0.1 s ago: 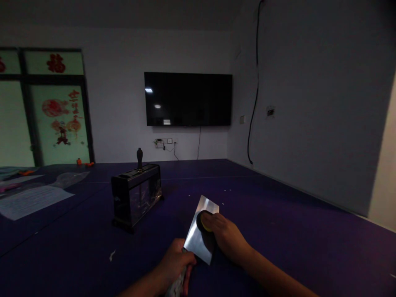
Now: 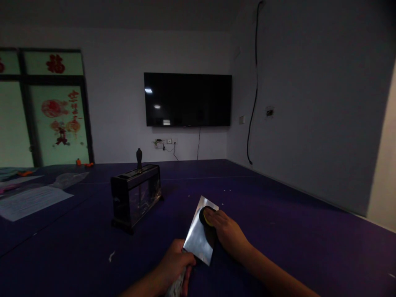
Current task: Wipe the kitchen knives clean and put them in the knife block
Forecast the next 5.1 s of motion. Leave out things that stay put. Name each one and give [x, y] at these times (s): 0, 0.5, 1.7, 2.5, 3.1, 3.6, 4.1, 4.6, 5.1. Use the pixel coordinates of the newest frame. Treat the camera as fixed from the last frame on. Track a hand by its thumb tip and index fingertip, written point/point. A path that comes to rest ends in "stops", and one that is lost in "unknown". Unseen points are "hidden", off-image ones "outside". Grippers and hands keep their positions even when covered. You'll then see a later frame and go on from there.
yellow and dark gray cloth: [212, 223] [206, 231] [211, 223] [202, 243] [211, 222] [204, 234] [201, 244] [213, 222] [213, 222]
left hand: [194, 260]/[195, 258] [194, 260]/[195, 261] [198, 262]/[197, 260] [197, 258]/[198, 255] [195, 265]/[196, 263] [193, 264]/[195, 258] [198, 263]/[196, 252] [193, 269]/[197, 266] [195, 268]/[197, 266]
right hand: [213, 224]/[203, 215] [208, 235]/[196, 227] [211, 224]/[202, 216] [200, 252]/[188, 249] [213, 221]/[202, 214] [204, 240]/[193, 233] [199, 256]/[186, 251] [213, 222]/[202, 216] [214, 223]/[203, 216]

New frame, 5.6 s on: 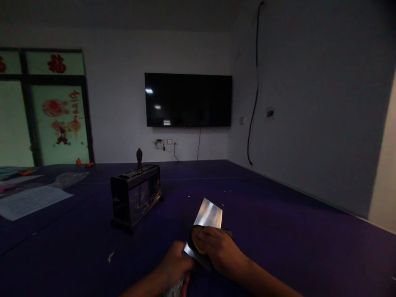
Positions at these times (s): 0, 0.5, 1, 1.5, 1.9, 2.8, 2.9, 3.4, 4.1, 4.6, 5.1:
steel cleaver with marbled handle: [199, 243] [199, 246] [202, 249] [200, 247] [198, 245] [194, 240] [193, 239] [188, 234] [186, 231] stops
yellow and dark gray cloth: [203, 241] [206, 233] [216, 219] [216, 220] [216, 220] [213, 223] [212, 224] [205, 238] [203, 247] [203, 246] [205, 240]
left hand: [193, 266]/[194, 259] [192, 271]/[195, 263] [194, 274]/[197, 274] [193, 271]/[196, 267] [195, 267]/[194, 264] [195, 259]/[194, 259] [194, 258]/[193, 257] [189, 252]/[191, 249] [188, 246]/[189, 253] [187, 248]/[188, 251] [186, 248]/[188, 249]
right hand: [202, 248]/[189, 240] [206, 236]/[195, 229] [220, 219]/[208, 209] [219, 220]/[208, 211] [222, 220]/[210, 210] [218, 226]/[206, 215] [217, 227]/[205, 216] [208, 245]/[195, 238] [202, 257]/[189, 252] [204, 254]/[192, 250] [207, 247]/[193, 240]

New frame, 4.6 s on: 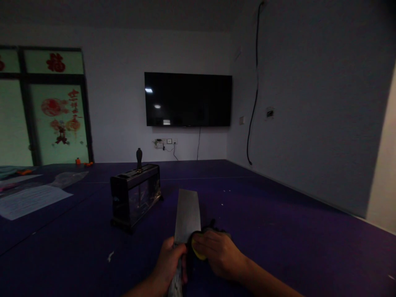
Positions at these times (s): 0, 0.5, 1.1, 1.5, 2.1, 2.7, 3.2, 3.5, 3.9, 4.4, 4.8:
steel cleaver with marbled handle: [186, 230] [186, 230] [188, 232] [188, 232] [187, 233] [190, 234] [189, 234] [189, 234] [189, 234] [192, 235] [193, 236]
yellow and dark gray cloth: [203, 245] [205, 239] [203, 244] [204, 243] [204, 234] [202, 242] [202, 240] [203, 236] [204, 233] [201, 241] [201, 240]
left hand: [187, 247]/[189, 251] [187, 247]/[188, 248] [189, 247]/[191, 249] [189, 248]/[191, 247] [189, 251]/[190, 250] [196, 249]/[193, 248] [193, 251]/[193, 249] [191, 254]/[192, 250] [192, 254]/[193, 251] [195, 255]/[192, 247] [195, 256]/[191, 250]
right hand: [205, 253]/[192, 249] [207, 246]/[194, 240] [199, 257]/[187, 246] [201, 254]/[187, 242] [206, 241]/[193, 229] [196, 256]/[185, 243] [200, 252]/[185, 239] [204, 245]/[190, 233] [207, 241]/[194, 228] [196, 254]/[183, 240] [195, 256]/[181, 240]

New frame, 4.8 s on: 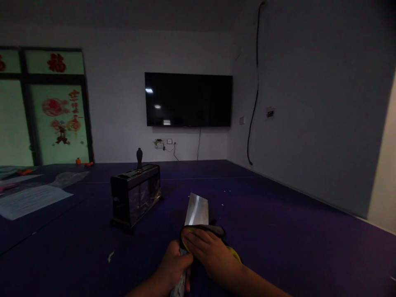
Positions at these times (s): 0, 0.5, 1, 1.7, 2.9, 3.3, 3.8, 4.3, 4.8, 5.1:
yellow and dark gray cloth: [200, 240] [200, 239] [201, 234] [207, 228] [205, 230] [205, 228] [209, 227] [206, 229] stops
left hand: [195, 256]/[191, 249] [194, 256]/[193, 250] [192, 256]/[194, 253] [192, 256]/[193, 254] [193, 263]/[196, 262] [192, 261]/[194, 259] [191, 260]/[193, 259] [192, 261]/[193, 262] [194, 263]/[195, 265] [195, 262]/[196, 264]
right hand: [195, 255]/[181, 240] [195, 251]/[182, 237] [202, 243]/[187, 231] [212, 232]/[199, 220] [205, 236]/[193, 221] [206, 234]/[194, 220] [212, 230]/[201, 218] [209, 232]/[197, 219] [204, 237]/[189, 222] [206, 230]/[193, 219]

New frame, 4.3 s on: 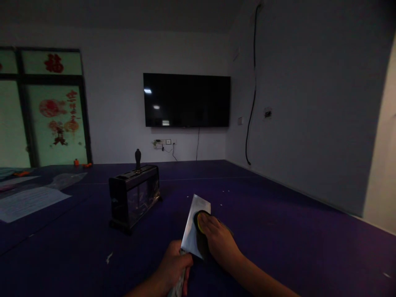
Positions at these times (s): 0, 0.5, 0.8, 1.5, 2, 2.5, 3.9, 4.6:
steel cleaver with marbled handle: [192, 238] [194, 239] [194, 238] [193, 238] [194, 239] [196, 241] [196, 241] [199, 244]
yellow and dark gray cloth: [206, 229] [202, 230] [203, 228] [211, 226] [211, 226] [204, 231] [214, 227] [209, 227]
left hand: [192, 261]/[193, 262] [195, 263]/[195, 264] [195, 262]/[196, 264] [191, 262]/[194, 262] [192, 262]/[194, 263] [193, 265]/[195, 265] [194, 266]/[196, 264] [196, 268]/[198, 270]
right hand: [209, 232]/[196, 219] [204, 237]/[189, 222] [205, 230]/[193, 219] [216, 229]/[203, 216] [215, 230]/[204, 217] [204, 235]/[191, 222] [218, 227]/[207, 217] [210, 228]/[197, 217]

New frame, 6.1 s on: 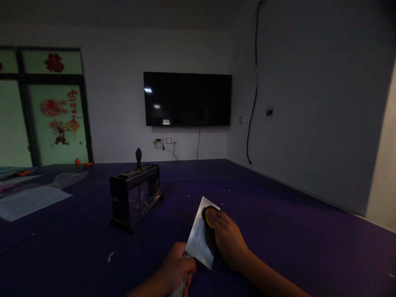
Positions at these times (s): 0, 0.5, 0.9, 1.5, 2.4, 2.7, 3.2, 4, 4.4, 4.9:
steel cleaver with marbled handle: [199, 243] [199, 244] [197, 241] [196, 240] [202, 249] [202, 248] [199, 243] [200, 245] [204, 249] [203, 248]
yellow and dark gray cloth: [213, 224] [211, 223] [215, 221] [215, 221] [215, 223] [215, 222] [217, 221] stops
left hand: [197, 266]/[199, 266] [198, 268]/[199, 268] [194, 265]/[195, 264] [193, 264]/[195, 259] [198, 273]/[200, 265] [198, 271]/[201, 268] [193, 268]/[198, 261] [198, 268]/[199, 266] [197, 275]/[200, 270] [195, 274]/[199, 266]
right hand: [217, 226]/[205, 215] [214, 225]/[202, 214] [219, 224]/[208, 211] [220, 225]/[209, 212] [219, 224]/[206, 211] [219, 224]/[206, 210] [222, 223]/[211, 210] stops

